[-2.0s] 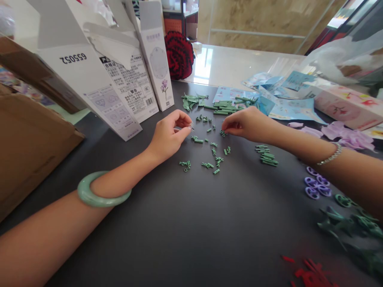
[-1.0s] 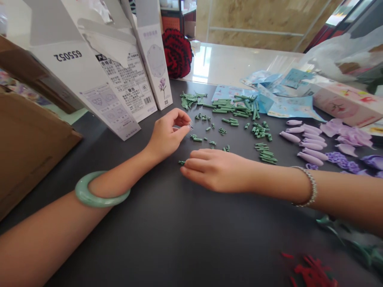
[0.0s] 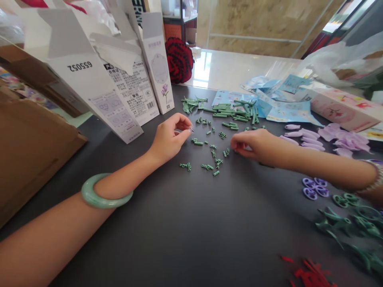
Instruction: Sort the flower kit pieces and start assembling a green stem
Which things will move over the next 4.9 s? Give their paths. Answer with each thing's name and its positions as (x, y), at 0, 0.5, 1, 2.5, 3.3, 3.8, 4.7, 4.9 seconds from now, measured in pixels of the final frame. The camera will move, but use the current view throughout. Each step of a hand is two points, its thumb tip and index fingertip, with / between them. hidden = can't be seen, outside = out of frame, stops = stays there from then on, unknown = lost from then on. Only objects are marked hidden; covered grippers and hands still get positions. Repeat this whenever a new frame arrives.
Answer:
left hand: (190, 132)/(189, 129) (189, 132)/(188, 128) (190, 132)/(188, 128) (190, 132)/(188, 129) (189, 131)/(188, 128) (190, 132)/(188, 128) (183, 128)/(183, 123) (174, 118)/(176, 115)
right hand: (238, 150)/(236, 154) (223, 137)/(223, 140) (226, 154)/(219, 157) (212, 195)/(215, 201) (221, 162)/(209, 169) (212, 168)/(209, 176) (202, 129)/(197, 129) (194, 130)/(187, 132)

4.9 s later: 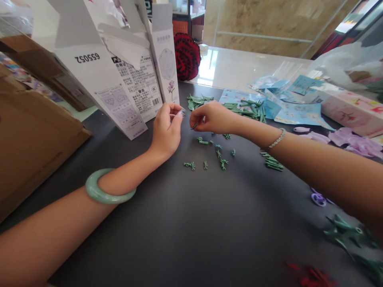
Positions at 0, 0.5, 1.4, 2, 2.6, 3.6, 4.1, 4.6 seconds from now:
right hand: (199, 128)/(192, 130) (210, 126)/(204, 129) (219, 131)/(214, 135) (190, 127)/(182, 131) (189, 129)/(182, 131) (199, 130)/(197, 130) (207, 147)/(201, 148) (233, 120)/(222, 121)

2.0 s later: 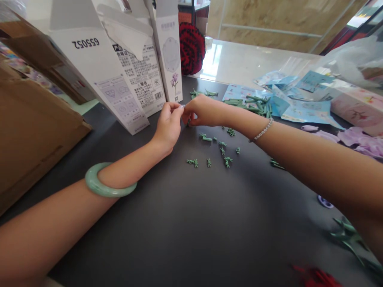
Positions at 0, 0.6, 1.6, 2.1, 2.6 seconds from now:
left hand: (181, 109)/(180, 110) (182, 105)/(186, 110) (185, 107)/(189, 111) (185, 107)/(187, 111) (186, 107)/(186, 111)
right hand: (194, 123)/(185, 127) (193, 125)/(186, 127) (204, 126)/(201, 127) (211, 144)/(205, 145) (240, 116)/(228, 117)

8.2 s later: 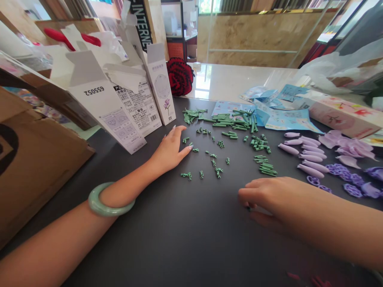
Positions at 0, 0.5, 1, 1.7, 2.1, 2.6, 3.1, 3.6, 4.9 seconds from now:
left hand: (189, 146)/(187, 131) (189, 143)/(192, 133) (197, 154)/(194, 151) (188, 142)/(189, 135) (185, 138)/(186, 133) stops
right hand: (259, 210)/(253, 218) (255, 209)/(247, 215) (230, 179)/(230, 181) (208, 145)/(199, 150) (203, 147)/(195, 152) (201, 146)/(191, 150) (201, 138)/(193, 141) (198, 137)/(193, 138) (221, 162)/(220, 158)

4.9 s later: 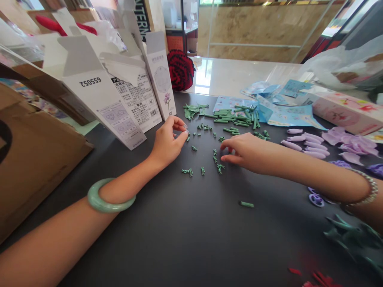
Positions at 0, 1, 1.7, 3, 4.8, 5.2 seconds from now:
bunch of small red pegs: (318, 280) (318, 280) (318, 280) (318, 280) outside hidden
bunch of small green connectors: (219, 167) (196, 175) hidden (189, 162) stops
left hand: (184, 133)/(184, 128) (180, 131)/(180, 126) (179, 130)/(178, 125) (181, 127)/(176, 123) (189, 129)/(179, 123) (188, 127)/(180, 124)
right hand: (222, 159)/(222, 154) (185, 163)/(189, 161) (182, 172)/(186, 169) (224, 210)/(228, 187) outside/(315, 260) (278, 274)/(285, 236)

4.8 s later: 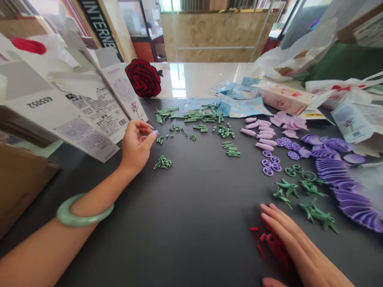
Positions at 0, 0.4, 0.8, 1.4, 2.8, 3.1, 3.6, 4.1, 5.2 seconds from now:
bunch of small red pegs: (276, 246) hidden hidden hidden (198, 154) (198, 154) (199, 155) (199, 156) (201, 153)
left hand: (157, 133)/(147, 129) (156, 132)/(148, 130) (148, 125)/(150, 132) (146, 125)/(150, 132) (149, 128)/(151, 133) stops
right hand: (263, 261)/(261, 216) (241, 236)/(235, 203) (225, 206)/(208, 188) (195, 173)/(183, 162) (184, 143)/(177, 148) (179, 164)/(175, 147) (185, 159)/(179, 148) (192, 164)/(186, 158) (187, 134)/(181, 134)

